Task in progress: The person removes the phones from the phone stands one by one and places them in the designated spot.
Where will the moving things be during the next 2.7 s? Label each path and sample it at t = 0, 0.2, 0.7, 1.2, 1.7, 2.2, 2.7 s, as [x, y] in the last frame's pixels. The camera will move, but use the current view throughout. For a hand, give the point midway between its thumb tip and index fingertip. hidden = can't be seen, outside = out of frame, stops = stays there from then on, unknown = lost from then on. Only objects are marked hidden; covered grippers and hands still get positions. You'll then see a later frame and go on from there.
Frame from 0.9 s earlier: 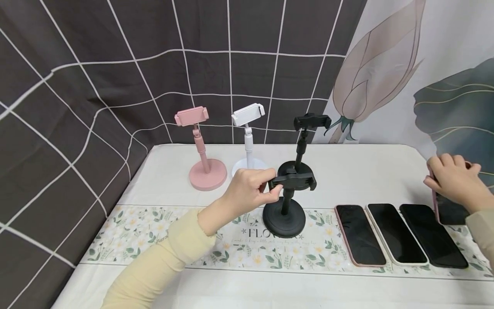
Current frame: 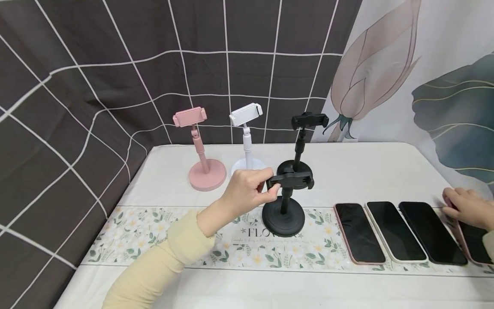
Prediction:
black phone stand: [286, 199] [285, 198] [285, 199] [285, 199] [287, 198] [298, 187] [332, 161]

